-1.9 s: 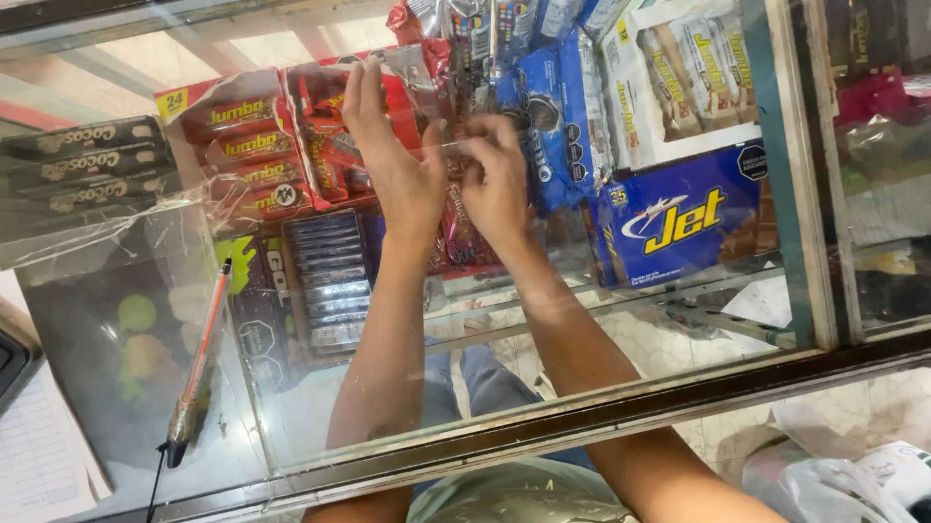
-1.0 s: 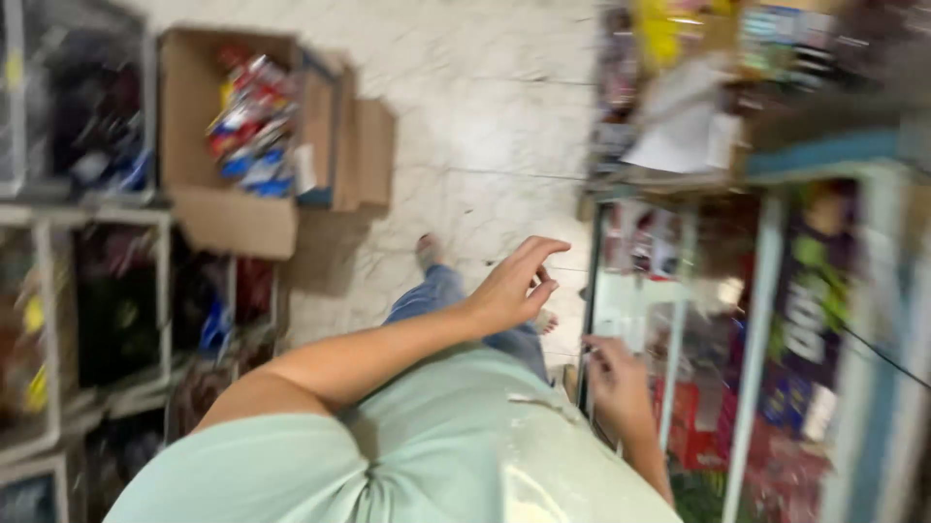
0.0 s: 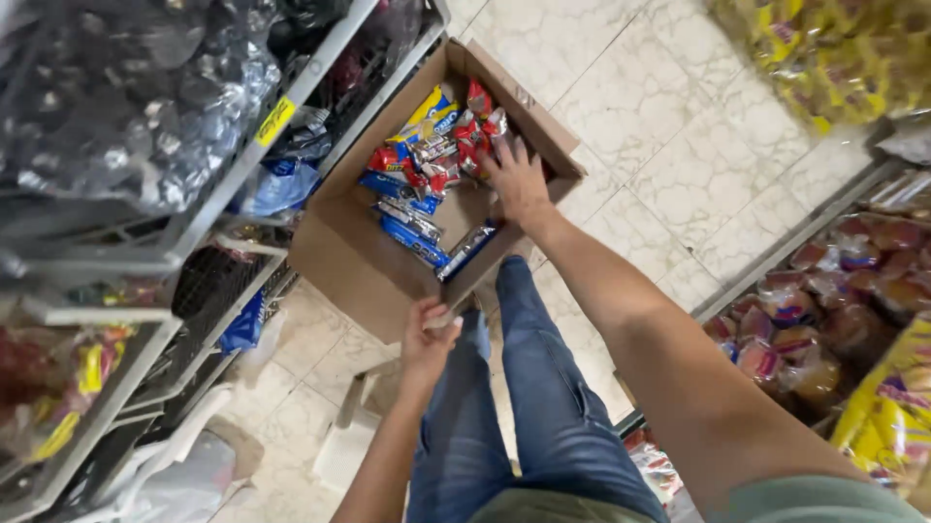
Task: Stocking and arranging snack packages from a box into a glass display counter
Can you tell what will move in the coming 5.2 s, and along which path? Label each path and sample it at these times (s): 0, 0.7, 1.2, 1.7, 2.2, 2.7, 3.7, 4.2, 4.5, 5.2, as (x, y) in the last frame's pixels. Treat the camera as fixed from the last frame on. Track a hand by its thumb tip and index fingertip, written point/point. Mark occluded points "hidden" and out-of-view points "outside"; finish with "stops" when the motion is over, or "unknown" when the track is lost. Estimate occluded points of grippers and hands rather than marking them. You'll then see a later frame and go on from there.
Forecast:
red Ritz cracker pack: hidden hidden hidden hidden hidden (499, 161) outside outside outside outside
red Ritz cracker pack: hidden hidden hidden hidden hidden (450, 257) outside outside outside outside
left hand: (458, 323)/(437, 303) (476, 221)/(466, 222) (462, 196)/(469, 207) (447, 173)/(467, 146) (491, 224)/(478, 198) (455, 197)/(466, 190) outside outside outside outside
right hand: (489, 191)/(478, 153) (473, 195)/(460, 148) (487, 222)/(484, 211) (519, 219)/(516, 197) (473, 178)/(471, 149) (497, 196)/(487, 149) outside outside outside outside

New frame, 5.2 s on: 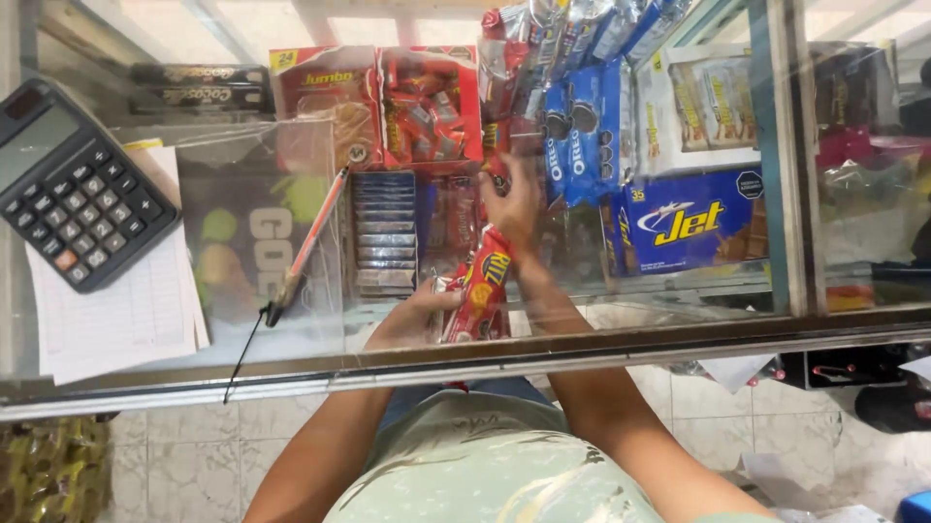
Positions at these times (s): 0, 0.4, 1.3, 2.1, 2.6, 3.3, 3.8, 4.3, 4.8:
red Ritz cracker pack: (482, 286) (487, 236) (500, 154) (507, 155) (507, 155) (507, 155) (507, 155) (497, 151) (497, 149)
red Ritz cracker pack: (457, 291) (463, 235) (472, 251) (568, 188) (529, 156) (536, 141) (536, 141) hidden hidden
red Ritz cracker pack: (448, 305) (458, 289) (445, 296) (463, 284) (470, 280) (496, 245) (555, 167) (527, 147) (532, 130)
left hand: (469, 300)/(481, 291) (485, 251)/(480, 239) (459, 255)/(459, 230) (463, 239)/(491, 217) (448, 232)/(467, 215) (483, 221)/(483, 194) (505, 238)/(487, 190) (507, 223)/(500, 174) (497, 238)/(501, 171)
right hand: (481, 177)/(498, 155) (514, 214)/(529, 189) (475, 185)/(510, 141) (537, 228)/(577, 192) (527, 218)/(522, 173) (491, 285)/(518, 226) (527, 184)/(571, 160) (524, 150)/(541, 132) (520, 175)/(536, 128)

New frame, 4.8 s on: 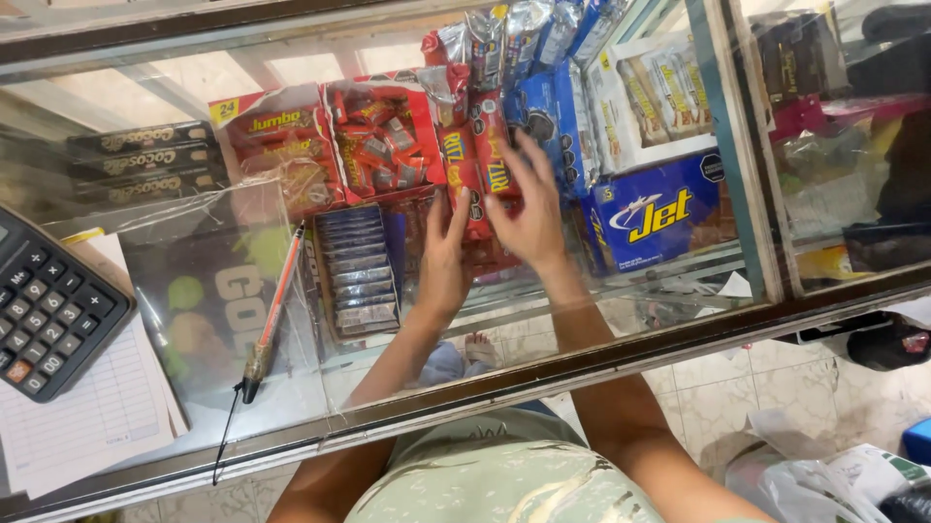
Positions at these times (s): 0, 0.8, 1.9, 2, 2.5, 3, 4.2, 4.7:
left hand: (475, 258)/(468, 193) (477, 254)/(455, 190) (457, 246)/(444, 194) (460, 258)/(439, 211) (424, 452)/(390, 431) outside outside outside
right hand: (487, 195)/(496, 148) (501, 211)/(490, 176) (466, 231)/(454, 204) (466, 235)/(462, 203) (467, 356)/(453, 344) outside outside outside

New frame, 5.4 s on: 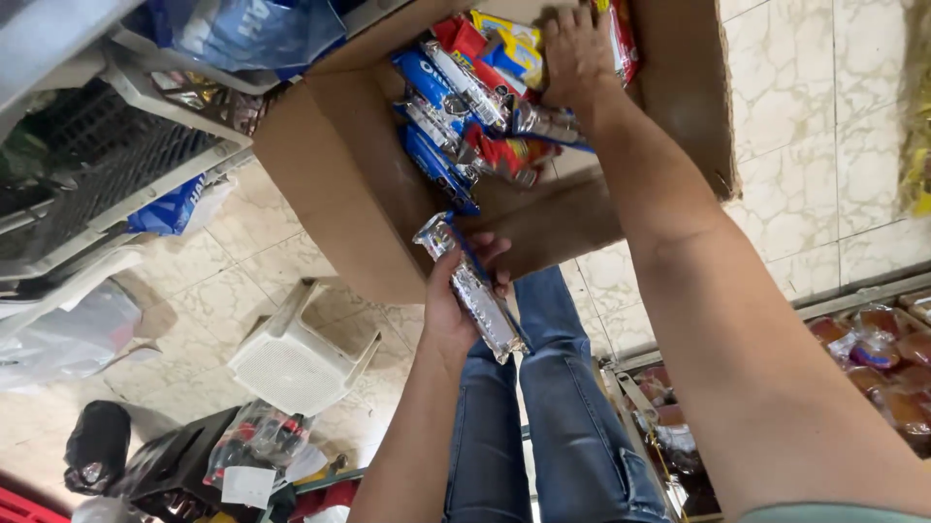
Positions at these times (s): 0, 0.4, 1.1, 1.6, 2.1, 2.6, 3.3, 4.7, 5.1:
blue Oreo pack with silver back: (471, 288) (463, 288) outside outside outside outside outside outside outside
blue and yellow Oreo pack: (527, 80) (572, 89) (681, 522) outside outside outside outside outside outside
blue and yellow Oreo pack: (512, 44) (596, 75) outside outside outside outside outside outside outside
left hand: (460, 249)/(487, 240) (434, 257)/(474, 244) outside/(629, 519) outside outside outside outside outside outside
right hand: (550, 99)/(553, 24) (555, 142)/(603, 73) outside outside outside outside outside outside outside

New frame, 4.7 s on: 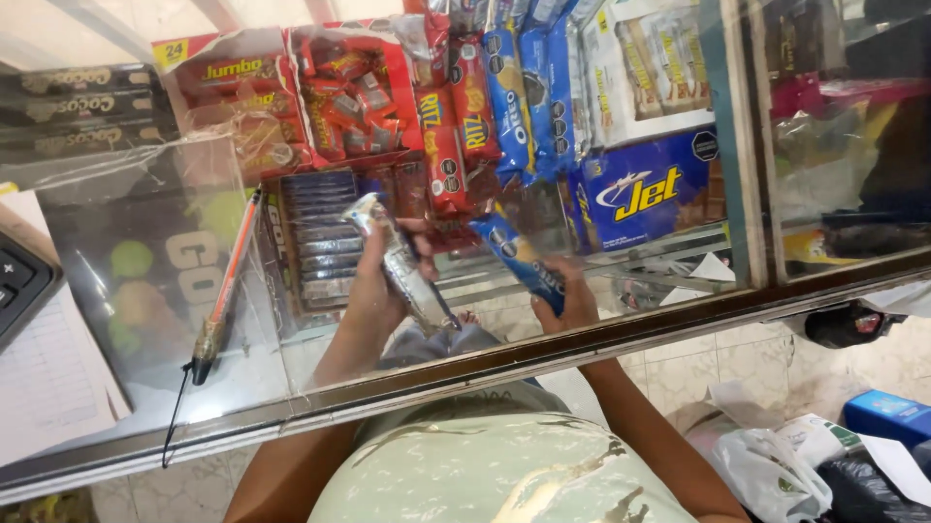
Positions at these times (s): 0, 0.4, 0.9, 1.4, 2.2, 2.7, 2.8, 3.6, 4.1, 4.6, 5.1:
blue Oreo pack with silver back: (403, 264) (406, 272) (448, 286) (503, 250) (499, 218) (501, 237) stops
blue and yellow Oreo pack: (519, 259) (502, 202) (518, 193) stops
left hand: (376, 225)/(423, 222) (401, 227)/(420, 237) (429, 247)/(451, 251) (479, 268)/(478, 230) (465, 240)/(459, 231) (432, 337)/(429, 318) (415, 385)/(409, 373) outside outside outside outside
right hand: (530, 290)/(545, 260) (522, 215)/(514, 193) (476, 286)/(494, 236) (527, 260)/(521, 225) (523, 227)/(530, 206) (516, 262)/(517, 262) (483, 310)/(479, 305) outside outside outside outside

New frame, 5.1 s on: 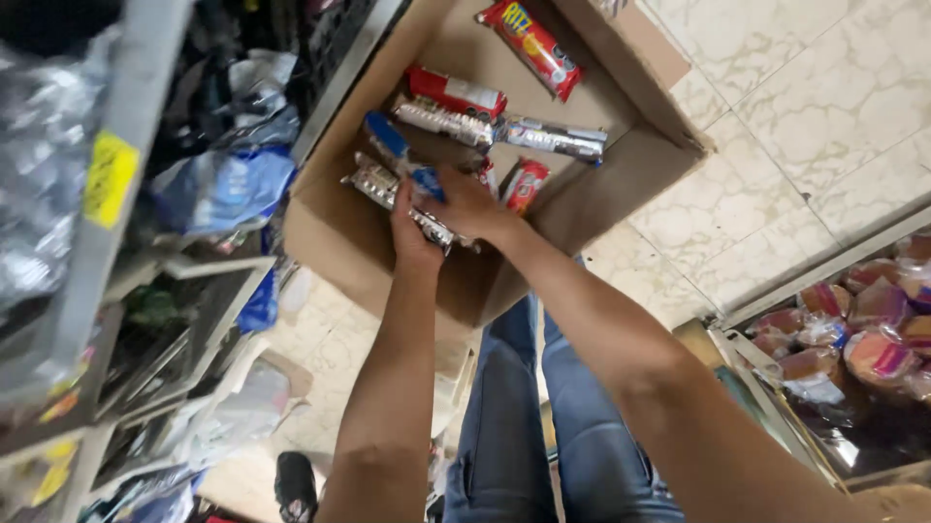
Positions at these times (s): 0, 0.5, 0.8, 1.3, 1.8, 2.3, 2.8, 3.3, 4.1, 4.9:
blue Oreo pack: (406, 157) (689, 506) outside outside outside outside outside outside outside outside
pair of blue and silver Oreo packs: (404, 203) outside outside outside outside outside outside outside outside outside
left hand: (408, 179)/(426, 178) outside/(585, 519) outside outside outside outside outside outside outside outside
right hand: (418, 206)/(439, 187) (662, 519)/(717, 483) outside outside outside outside outside outside outside outside

